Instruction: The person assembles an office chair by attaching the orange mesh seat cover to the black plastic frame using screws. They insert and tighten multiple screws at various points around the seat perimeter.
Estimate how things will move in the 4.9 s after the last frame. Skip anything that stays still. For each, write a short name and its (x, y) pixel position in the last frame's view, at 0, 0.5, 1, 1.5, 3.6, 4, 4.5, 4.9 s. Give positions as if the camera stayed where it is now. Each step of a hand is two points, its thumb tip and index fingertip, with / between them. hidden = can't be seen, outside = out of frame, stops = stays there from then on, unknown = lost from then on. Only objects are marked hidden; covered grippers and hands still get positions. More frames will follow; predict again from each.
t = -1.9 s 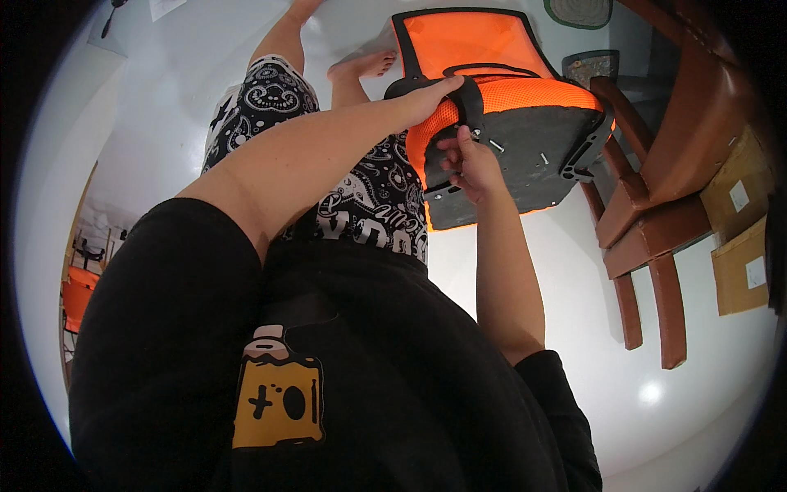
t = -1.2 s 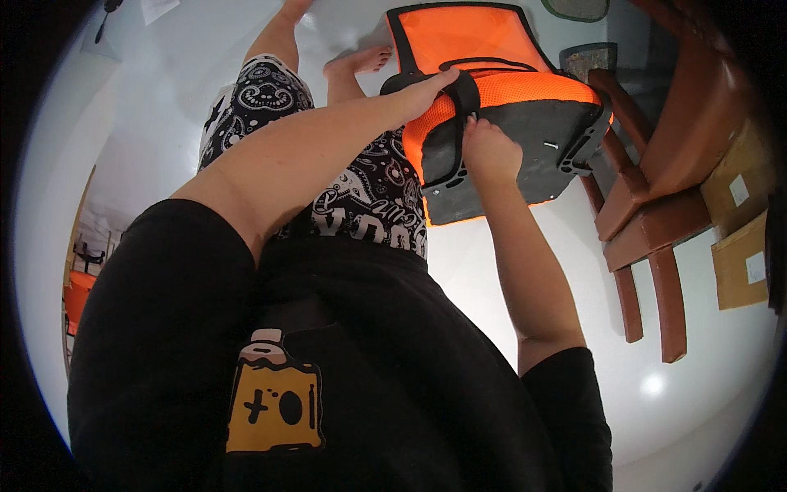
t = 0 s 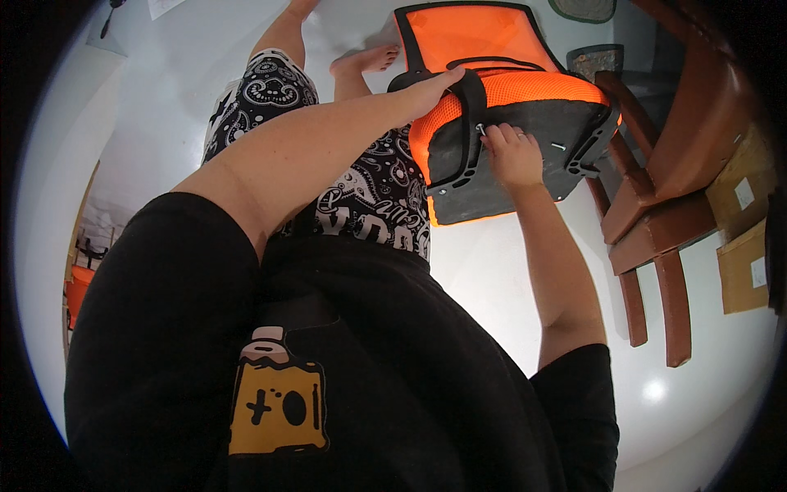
orange mesh office chair: (513, 128) (510, 128) (511, 127) (511, 125) (517, 151) (517, 151) (512, 154) (499, 152)
small metal hex key: (482, 132) (480, 131) (478, 127) (472, 136) (440, 122) (441, 120) (436, 117) (433, 105)
left hand: (464, 69)/(459, 81) (459, 73)/(461, 85) (466, 76)/(465, 89) (471, 73)/(462, 83) (422, 121)/(464, 89) (434, 117)/(463, 96) (432, 116)/(458, 99) (420, 96)/(436, 86)
right hand: (484, 140)/(491, 134) (481, 136)/(487, 136) (479, 128)/(460, 124) (464, 143)/(482, 135) (430, 124)/(456, 105) (434, 127)/(449, 114) (432, 121)/(444, 117) (430, 110)/(442, 111)

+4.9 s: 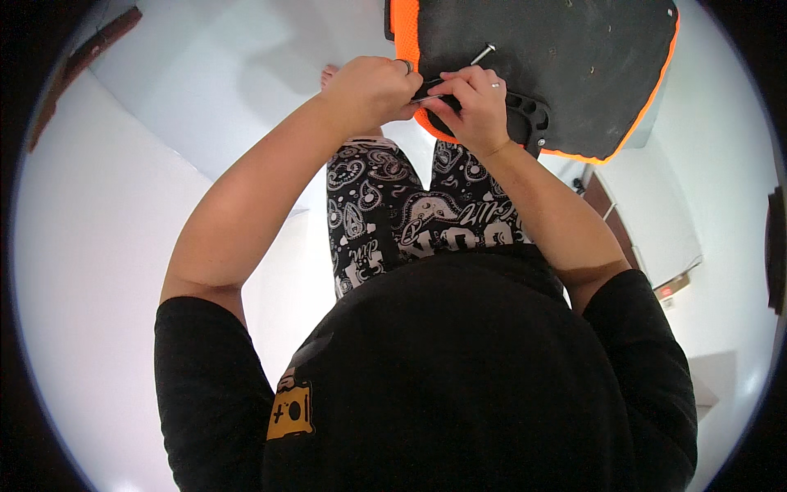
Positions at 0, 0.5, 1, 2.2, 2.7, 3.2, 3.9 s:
orange mesh office chair: (539, 55) (508, 54) (486, 28) (562, 45) (562, 55) (562, 55) (550, 35)
small metal hex key: (423, 100) (395, 119) (399, 102) (407, 62) (398, 48) (407, 54) (414, 69)
left hand: (406, 108)/(405, 87) (384, 129)/(378, 110) (388, 112)/(386, 98) (417, 54)/(398, 73) (408, 46)/(384, 58) (418, 49)/(393, 62) outside
right hand: (426, 106)/(437, 94) (411, 124)/(422, 111) (435, 136)/(435, 145) (476, 112)/(462, 121) (472, 103)/(461, 112) (469, 100)/(458, 110) (422, 68)/(392, 69)

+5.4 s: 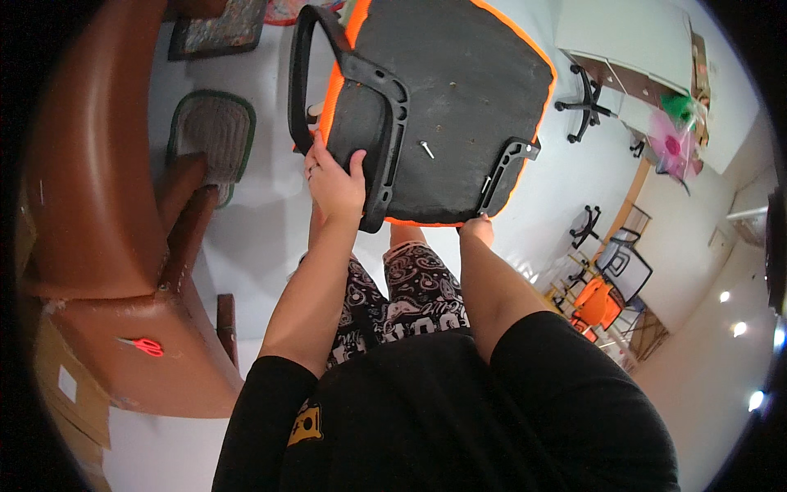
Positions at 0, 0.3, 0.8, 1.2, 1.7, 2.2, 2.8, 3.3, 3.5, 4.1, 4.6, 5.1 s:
orange mesh office chair: (430, 117) (432, 110) (437, 105) (417, 116) (370, 148) (368, 157) (371, 164) (372, 170) (374, 170) (382, 168) (396, 168) (407, 159)
small metal hex key: hidden hidden hidden hidden (479, 144) (469, 135) (469, 132) (471, 133) (473, 135) (479, 128) (493, 133) (516, 133)
left hand: (360, 153)/(315, 134) (367, 158)/(319, 138) (363, 158)/(315, 137) (326, 154)/(281, 138) (214, 154)/(187, 149) (198, 154)/(164, 146) (215, 163)/(170, 161) (222, 163)/(174, 161) (222, 162)/(175, 160) (223, 164)/(180, 161) (250, 162)/(205, 156) (298, 149)/(244, 145)
right hand: (484, 214)/(477, 225) (494, 221)/(488, 234) (496, 223)/(489, 229) (503, 217)/(500, 224) (485, 147)/(483, 140) (472, 138)/(471, 134) (475, 137)/(472, 131) (484, 130)/(475, 131) (482, 128)/(479, 131) (479, 132)/(485, 123) (492, 137)/(504, 136) (512, 127)/(517, 143)

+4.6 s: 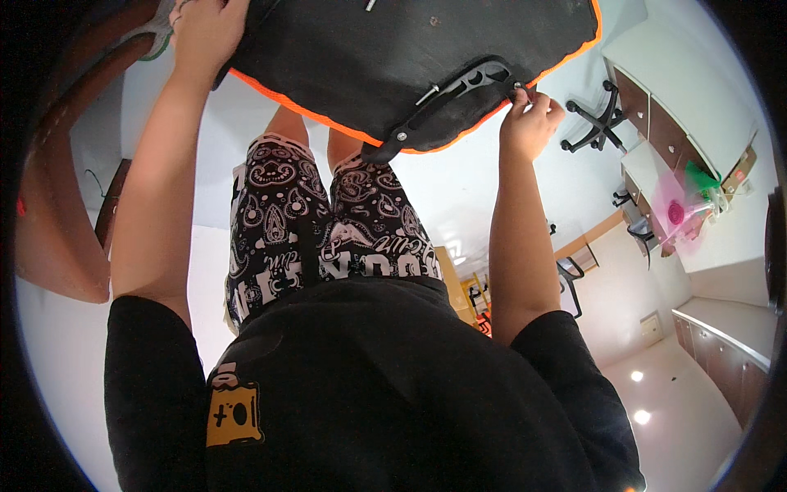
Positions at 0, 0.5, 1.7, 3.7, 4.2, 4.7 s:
orange mesh office chair: (406, 59) (429, 45) (326, 67) hidden hidden (402, 45)
small metal hex key: (521, 90) (539, 107) (430, 111) hidden (472, 90) (524, 88)
left hand: outside outside (131, 44)/(108, 31) unknown
right hand: (519, 92)/(530, 99) (539, 99)/(534, 117) (419, 117)/(428, 83) (471, 100)/(464, 96) (472, 84)/(477, 81) (521, 87)/(533, 84)

